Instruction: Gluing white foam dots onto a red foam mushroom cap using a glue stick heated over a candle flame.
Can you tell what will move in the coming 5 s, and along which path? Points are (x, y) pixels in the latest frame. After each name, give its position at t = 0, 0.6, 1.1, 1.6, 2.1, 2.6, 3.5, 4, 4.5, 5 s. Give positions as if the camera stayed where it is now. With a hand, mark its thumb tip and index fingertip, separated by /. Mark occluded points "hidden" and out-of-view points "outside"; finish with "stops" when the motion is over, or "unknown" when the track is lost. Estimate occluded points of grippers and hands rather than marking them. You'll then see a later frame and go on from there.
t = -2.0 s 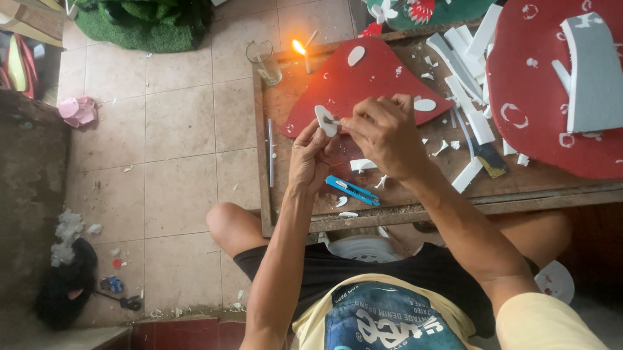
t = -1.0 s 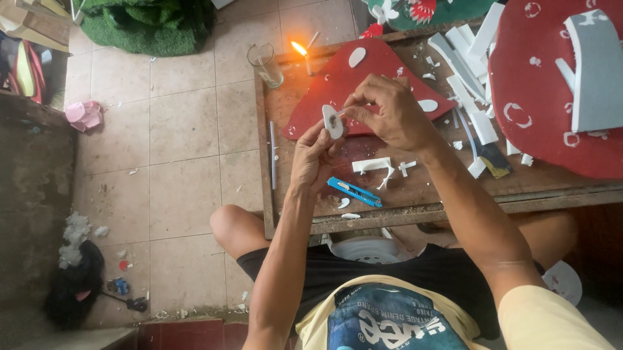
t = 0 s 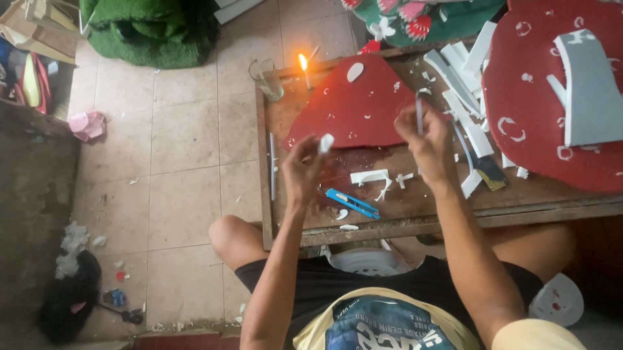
white oval foam dot: (326, 143) (366, 154) (386, 115) (391, 73) (405, 59) (403, 79) (394, 85) (391, 86) (399, 85) (399, 85)
translucent glue stick: (420, 115) (399, 147) (421, 106) (424, 61) (438, 49) (420, 60) (404, 65) (402, 62) (459, 55) (509, 119)
left hand: (329, 154)/(315, 135) (361, 163)/(365, 142) (347, 141)/(349, 135) (331, 105)/(334, 121) (361, 134)/(362, 123) (360, 134)/(361, 123) (359, 135)/(360, 124) (359, 134)/(359, 123) (394, 105)/(394, 78) (413, 109)/(398, 85)
right hand: (395, 115)/(400, 116) (377, 161)/(386, 152) (397, 117)/(404, 111) (407, 75)/(412, 69) (422, 60)/(425, 56) (415, 71)/(413, 68) (404, 76)/(400, 75) (399, 77)/(399, 74) (441, 60)/(444, 68) (492, 118)/(480, 128)

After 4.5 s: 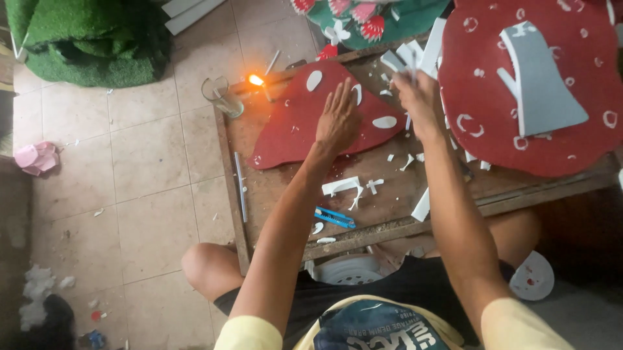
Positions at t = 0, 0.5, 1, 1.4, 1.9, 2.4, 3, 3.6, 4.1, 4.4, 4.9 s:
translucent glue stick: (412, 66) (464, 129) (461, 158) (425, 165) (369, 178) (393, 167) (406, 167) stops
short white foam strip: (341, 185) (341, 185) (341, 185) (341, 185) (344, 184) (349, 189) (341, 174) (340, 167) (335, 168) stops
long narrow white foam strip: (422, 206) (422, 206) (422, 206) (422, 206) (422, 206) (422, 206) (422, 206) (453, 202) (440, 201) (438, 200) (426, 197)
left hand: (357, 116)/(354, 90) (376, 119)/(360, 95) (311, 120)/(316, 123) (285, 190)/(290, 200) (284, 188)/(289, 197) (348, 192)/(351, 171) (343, 183)/(340, 168) (352, 183)/(344, 193) (350, 189)/(350, 188) (338, 184)/(340, 189) (328, 181)/(327, 184)
right hand: (394, 73)/(399, 79) (449, 128)/(439, 138) (440, 159)/(441, 162) (409, 175)/(417, 174) (362, 186)/(361, 174) (388, 174)/(393, 164) (447, 165)/(453, 158) (431, 185)/(451, 181) (439, 180)/(464, 174) (443, 179)/(460, 177) (423, 118)/(423, 111)

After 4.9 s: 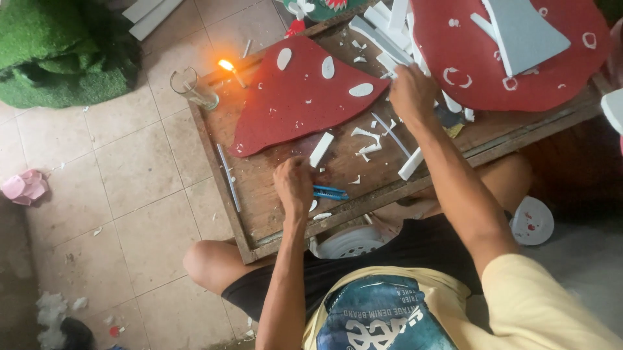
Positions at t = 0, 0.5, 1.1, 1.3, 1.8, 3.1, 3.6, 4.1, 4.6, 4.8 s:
blue utility knife: (329, 192) (329, 192) (329, 192) (306, 193) (320, 177) (280, 184) (277, 188) (276, 191) (269, 185) (279, 194)
wide white foam strip: (399, 14) (402, 0) (271, 130) (261, 157) (237, 163) (264, 174) (271, 167) stops
left hand: (313, 162)/(313, 165) (268, 166)/(279, 173) (286, 146)/(289, 134) (270, 159)/(281, 148) (256, 172)/(250, 165) (245, 175)/(250, 169) (269, 185)/(267, 177) stops
right hand: (398, 81)/(397, 74) (394, 34)/(401, 32) (308, 157)/(310, 140) (306, 182)/(309, 174) (336, 183)/(334, 174) (292, 192)/(293, 178) (290, 197)/(292, 183) (290, 198)/(292, 185) (283, 193)/(286, 181) (294, 202)/(297, 190)

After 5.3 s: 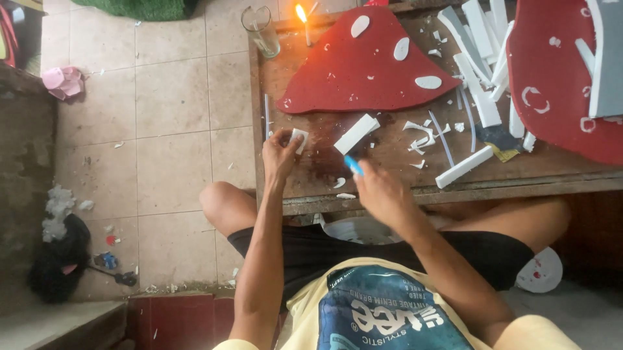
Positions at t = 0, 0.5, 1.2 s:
blue utility knife: (354, 166) (351, 129) (322, 126)
small square white foam piece: (299, 140) (306, 132) (310, 132)
left hand: (300, 137)/(295, 134) (307, 133)/(303, 130) (309, 133)/(304, 125)
right hand: (356, 177)/(360, 168) (356, 141)/(355, 129) (335, 132)/(335, 125)

